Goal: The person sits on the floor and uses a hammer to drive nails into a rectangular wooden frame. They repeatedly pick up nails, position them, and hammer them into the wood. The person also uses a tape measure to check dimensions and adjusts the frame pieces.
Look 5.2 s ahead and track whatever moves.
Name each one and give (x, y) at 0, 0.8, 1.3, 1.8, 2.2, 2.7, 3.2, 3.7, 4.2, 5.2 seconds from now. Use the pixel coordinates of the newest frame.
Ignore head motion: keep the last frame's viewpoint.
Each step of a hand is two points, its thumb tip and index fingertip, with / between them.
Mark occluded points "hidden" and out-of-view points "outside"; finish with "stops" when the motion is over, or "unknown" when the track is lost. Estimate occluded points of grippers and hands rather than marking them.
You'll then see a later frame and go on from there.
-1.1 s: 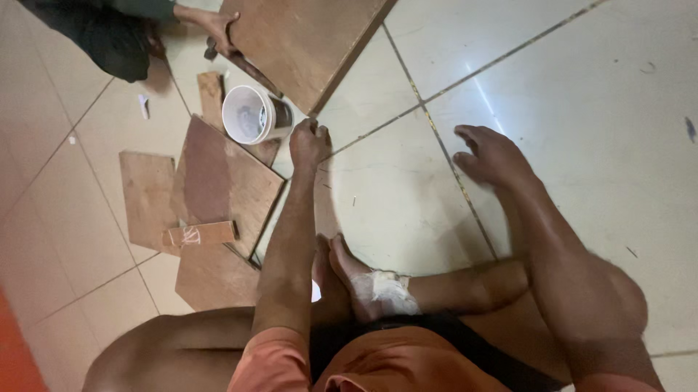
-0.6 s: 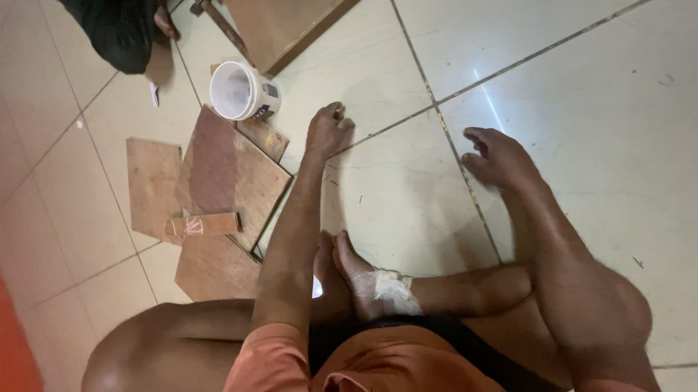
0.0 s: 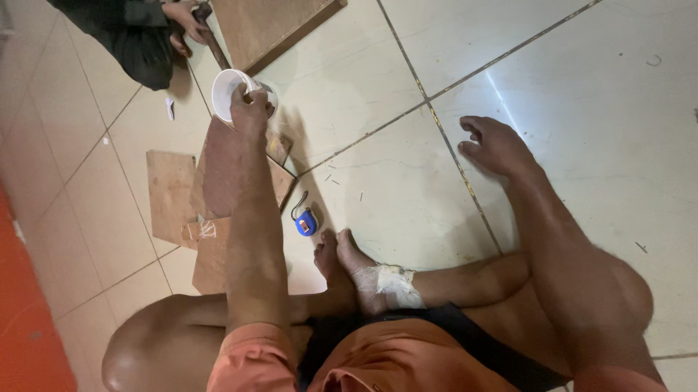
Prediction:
hammer with wooden handle: (215, 47) (215, 47) (195, 65) (340, 107) (355, 103) stops
rectangular wooden frame: hidden hidden hidden hidden hidden hidden hidden (503, 124) (487, 139) (507, 129)
left hand: (264, 88)/(247, 77) (177, 122)/(208, 121) (211, 89)/(210, 89) (344, 151)/(331, 131) (360, 140)/(344, 126) unknown
right hand: (459, 148)/(465, 123) (459, 148)/(465, 126) (462, 143)/(467, 121) (466, 145)/(470, 123) (474, 139)/(479, 114) (512, 108)/(525, 85) (586, 80)/(604, 58) (600, 99)/(645, 67) (593, 117)/(617, 88) (598, 105)/(611, 80)

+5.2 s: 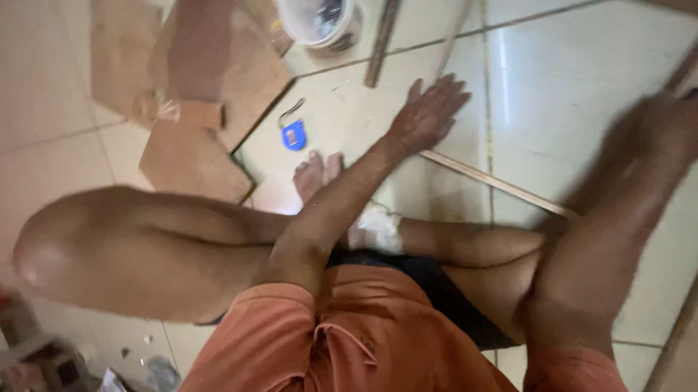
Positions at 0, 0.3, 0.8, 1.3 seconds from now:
rectangular wooden frame: (562, 93) (542, 80) (534, 68) (514, 72)
left hand: (452, 118)/(470, 90) (339, 105)/(341, 91) (166, 101)/(157, 77) (233, 101)/(227, 79)
right hand: (662, 96)/(687, 72) (646, 80)/(663, 62) (621, 109)/(625, 98) (507, 155)/(518, 143)

